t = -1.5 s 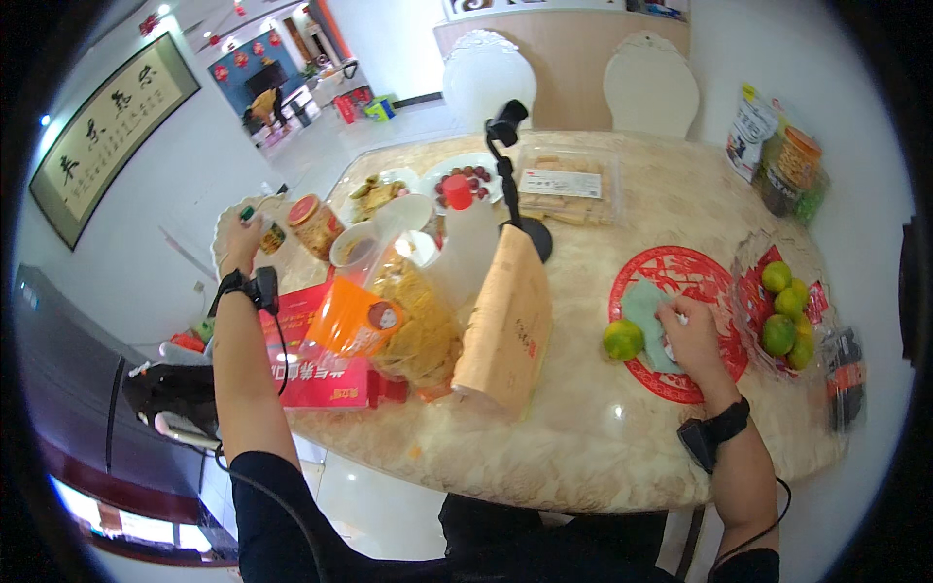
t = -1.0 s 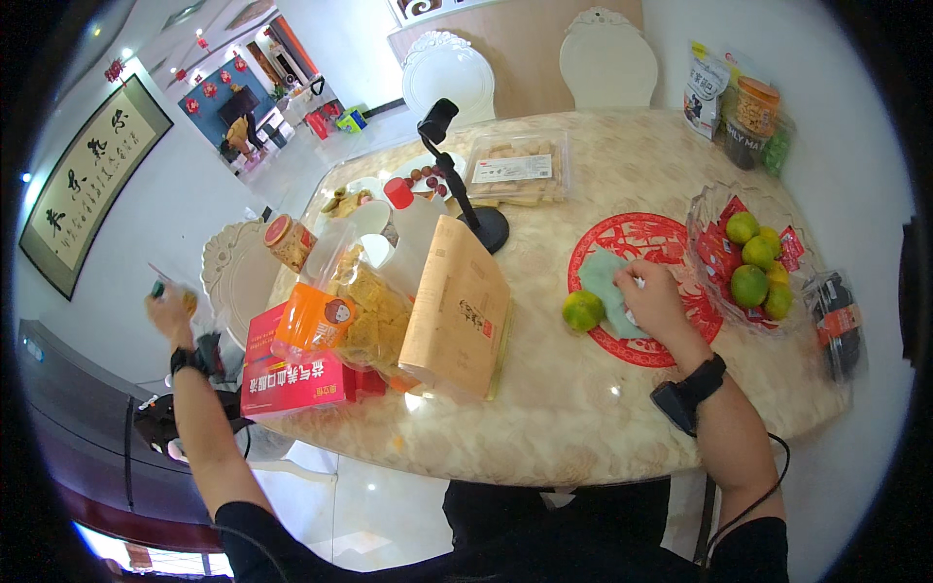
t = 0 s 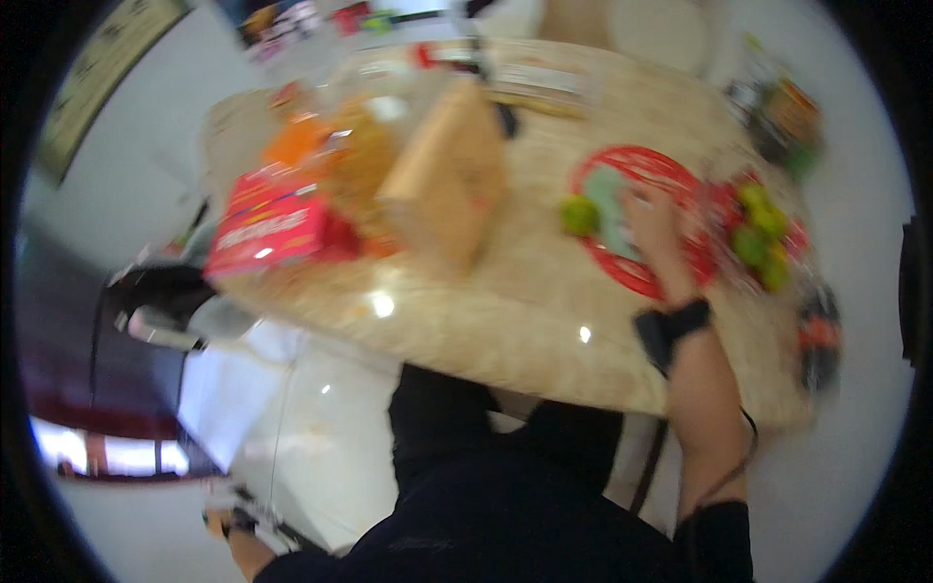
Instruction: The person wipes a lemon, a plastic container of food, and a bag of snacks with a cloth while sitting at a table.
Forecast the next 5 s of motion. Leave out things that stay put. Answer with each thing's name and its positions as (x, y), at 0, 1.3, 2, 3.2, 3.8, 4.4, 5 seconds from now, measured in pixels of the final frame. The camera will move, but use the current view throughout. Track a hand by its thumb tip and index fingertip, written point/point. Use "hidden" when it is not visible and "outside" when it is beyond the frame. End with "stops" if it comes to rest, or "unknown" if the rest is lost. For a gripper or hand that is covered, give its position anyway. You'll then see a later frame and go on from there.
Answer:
empty plastic bottle with green cap: hidden (540, 422) (659, 358) hidden hidden hidden hidden
left hand: (198, 479)/(199, 484) (546, 349)/(547, 326) (715, 228)/(726, 257) (689, 308)/(663, 321) (692, 315)/(657, 329) (668, 303)/(648, 320) (678, 326)/(657, 344)
right hand: (623, 194)/(622, 197) (596, 177)/(595, 181) (666, 419)/(661, 406) unknown

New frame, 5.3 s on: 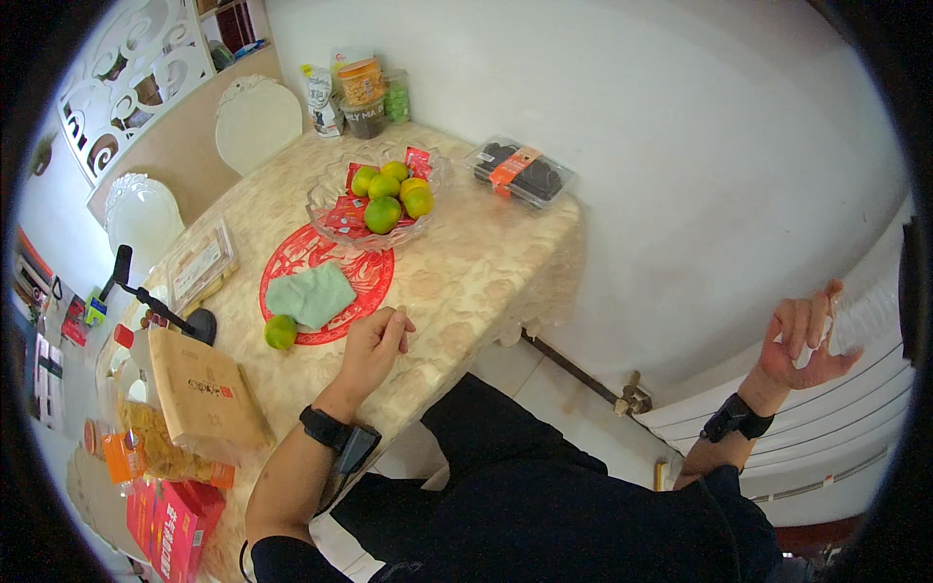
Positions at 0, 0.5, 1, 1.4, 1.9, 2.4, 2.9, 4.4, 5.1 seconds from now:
empty plastic bottle with green cap: (872, 313) (875, 318) (880, 325) (893, 294) (872, 257) (903, 322) (904, 334) (796, 209) (740, 216)
crumpled white tissue: (809, 344) (812, 351) (817, 358) (809, 354) (789, 337) (825, 368) (821, 380) (703, 301) (666, 286)
left hand: (402, 311)/(409, 334) (402, 314)/(408, 334) (402, 313)/(406, 335) (399, 315)/(403, 333) (389, 308)/(391, 333) (386, 304)/(386, 328) (390, 305)/(390, 328) stops
right hand: (857, 353)/(834, 272) (859, 362)/(839, 279) (861, 371)/(844, 292) (856, 365)/(833, 281) (838, 345)/(805, 272) (863, 386)/(851, 325) (860, 402)/(846, 346) (752, 285)/(705, 204) (681, 264)/(668, 222)

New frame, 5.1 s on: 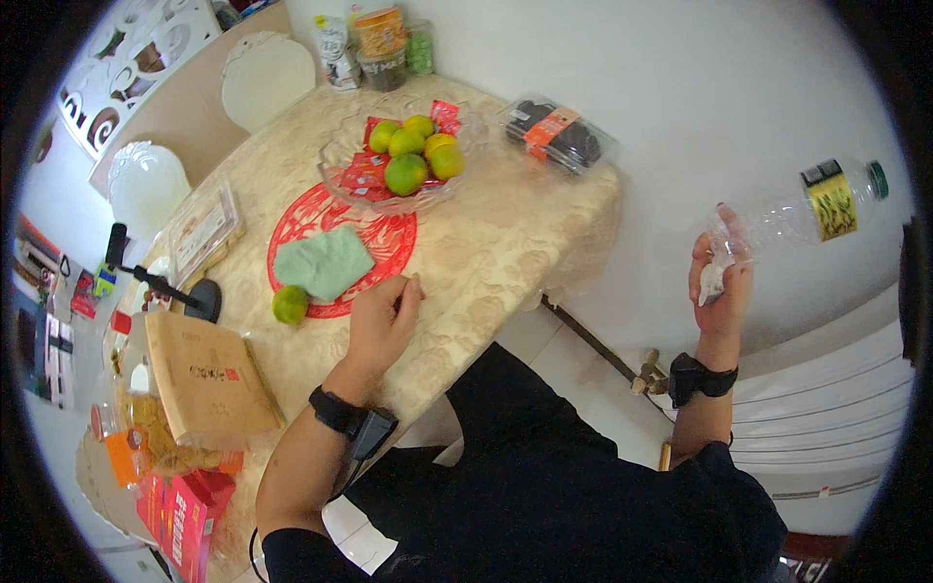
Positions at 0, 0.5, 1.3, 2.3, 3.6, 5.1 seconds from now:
empty plastic bottle with green cap: (795, 216) (798, 213) (766, 203) (504, 267) (472, 286) hidden
crumpled white tissue: (711, 277) (709, 278) (700, 277) (548, 332) (602, 241) hidden
left hand: (415, 283)/(415, 299) (412, 281)/(412, 300) (400, 283)/(403, 302) (456, 349)/(437, 278) (474, 321)/(432, 248) (414, 276)/(410, 251)
right hand: (732, 258)/(717, 207) (710, 258)/(710, 212) (674, 269)/(686, 261) (514, 364)/(514, 310) (562, 243)/(555, 206) unknown

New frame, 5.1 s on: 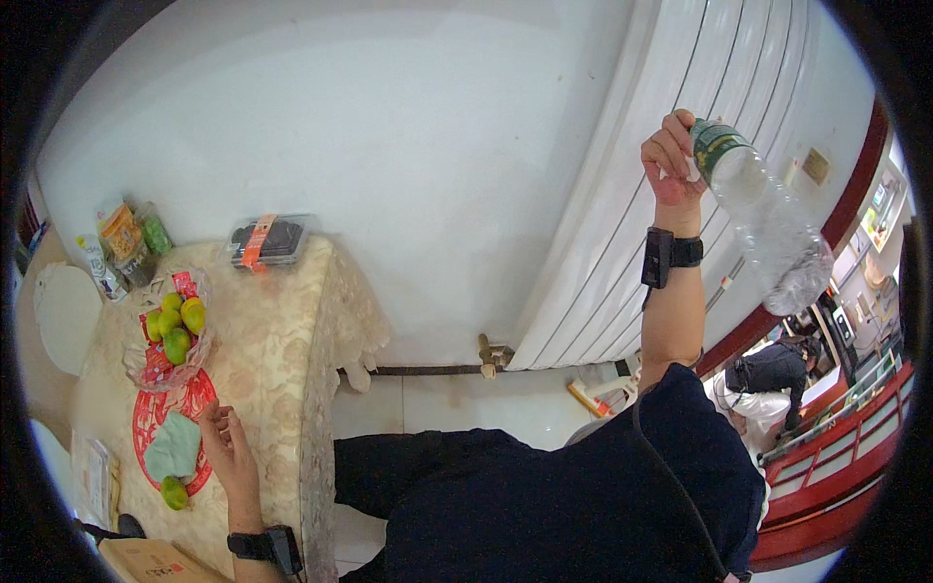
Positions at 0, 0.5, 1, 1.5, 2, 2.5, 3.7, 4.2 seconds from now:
empty plastic bottle with green cap: (758, 211) (775, 249) (665, 164) (319, 156) (200, 200) (217, 208) (199, 218) (199, 218)
crumpled white tissue: (690, 169) (712, 184) (580, 140) (393, 120) hidden hidden hidden hidden
left hand: (230, 416)/(218, 400) (230, 423)/(216, 405) (234, 423)/(225, 410) (236, 424)/(232, 415) (241, 425)/(237, 416) (241, 428)/(239, 421) (170, 442)/(148, 433) (179, 488)/(167, 497)
right hand: (719, 125)/(691, 123) (750, 138)/(726, 142) (591, 79)/(568, 95) (376, 71)/(370, 96) (191, 152)/(209, 140) (194, 180)/(201, 163) (259, 454)/(229, 466) (202, 470)/(186, 476)

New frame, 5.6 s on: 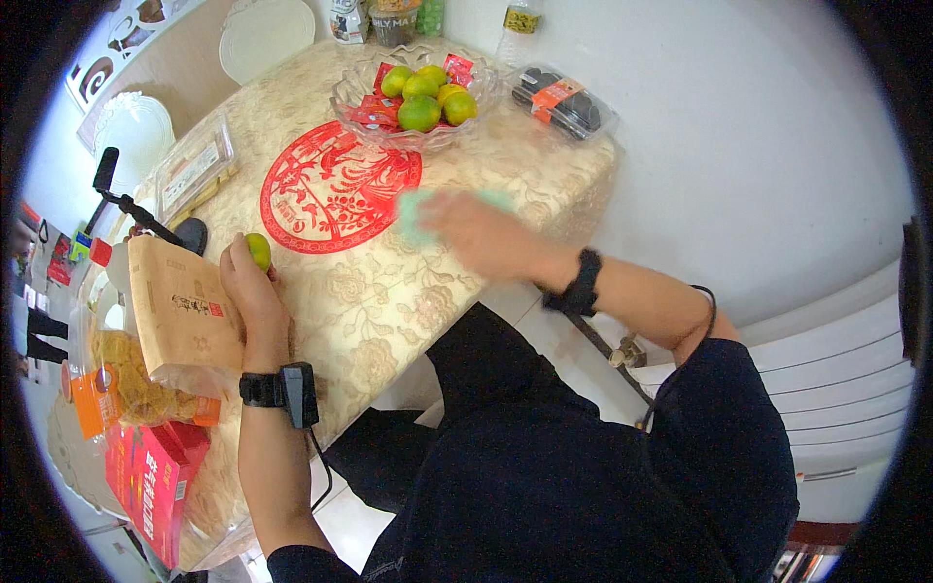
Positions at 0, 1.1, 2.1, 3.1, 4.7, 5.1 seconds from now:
light green cloth: (445, 214) (258, 211) (345, 74) (326, 220) (344, 269) (344, 269)
green lemon: (255, 252) (265, 253) (279, 255) (260, 254) (278, 255) (276, 253)
crumpled white tissue: hidden hidden hidden hidden (479, 176) (451, 136)
left hand: (235, 235)/(254, 240) (251, 240)/(254, 239) (270, 239)/(273, 242) (239, 243)/(252, 245) (270, 234)/(274, 242) (269, 234)/(272, 242)
right hand: (454, 245)/(424, 228) (273, 242)/(241, 224) (345, 75)/(354, 71) (339, 248)/(309, 241) (468, 112)/(447, 150) (443, 100)/(429, 97)

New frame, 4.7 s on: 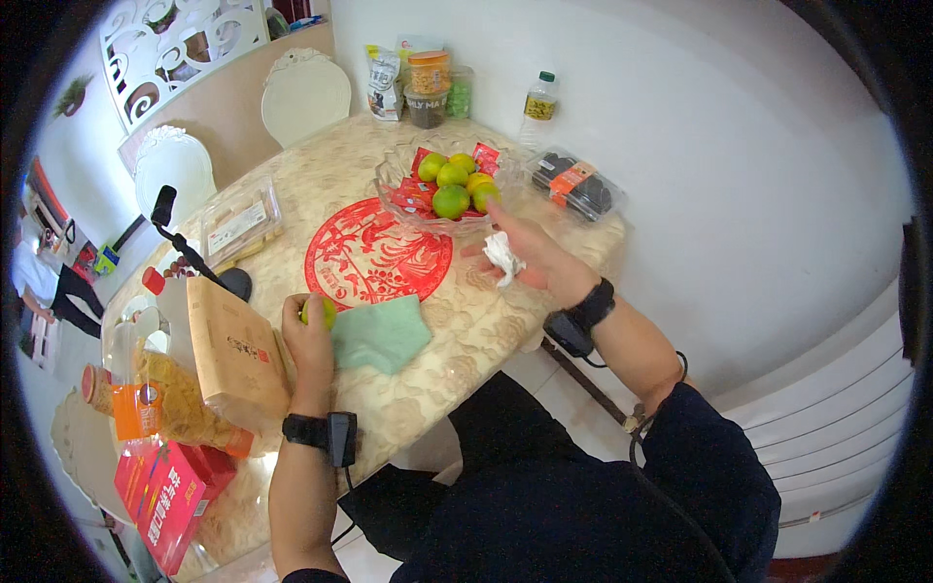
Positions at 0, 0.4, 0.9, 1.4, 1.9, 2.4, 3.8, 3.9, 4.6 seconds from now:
empty plastic bottle with green cap: (536, 117) (536, 117) (536, 117) (536, 117) (535, 111) (438, 74) (244, 235) stops
glass bowl of citrus fruit: (449, 185) (446, 171) (457, 132) (468, 128) stops
crumpled white tissue: (501, 257) (477, 218) (474, 170) (521, 164) hidden hidden (441, 190) (441, 177) (486, 163)
right hand: (492, 199)/(474, 232) (470, 185)/(457, 181) (474, 144)/(467, 138) (492, 129)/(490, 137) (535, 83)/(551, 79) (466, 21)/(484, 21) (435, 147)/(432, 158) (450, 137)/(444, 146) (491, 138)/(485, 136)

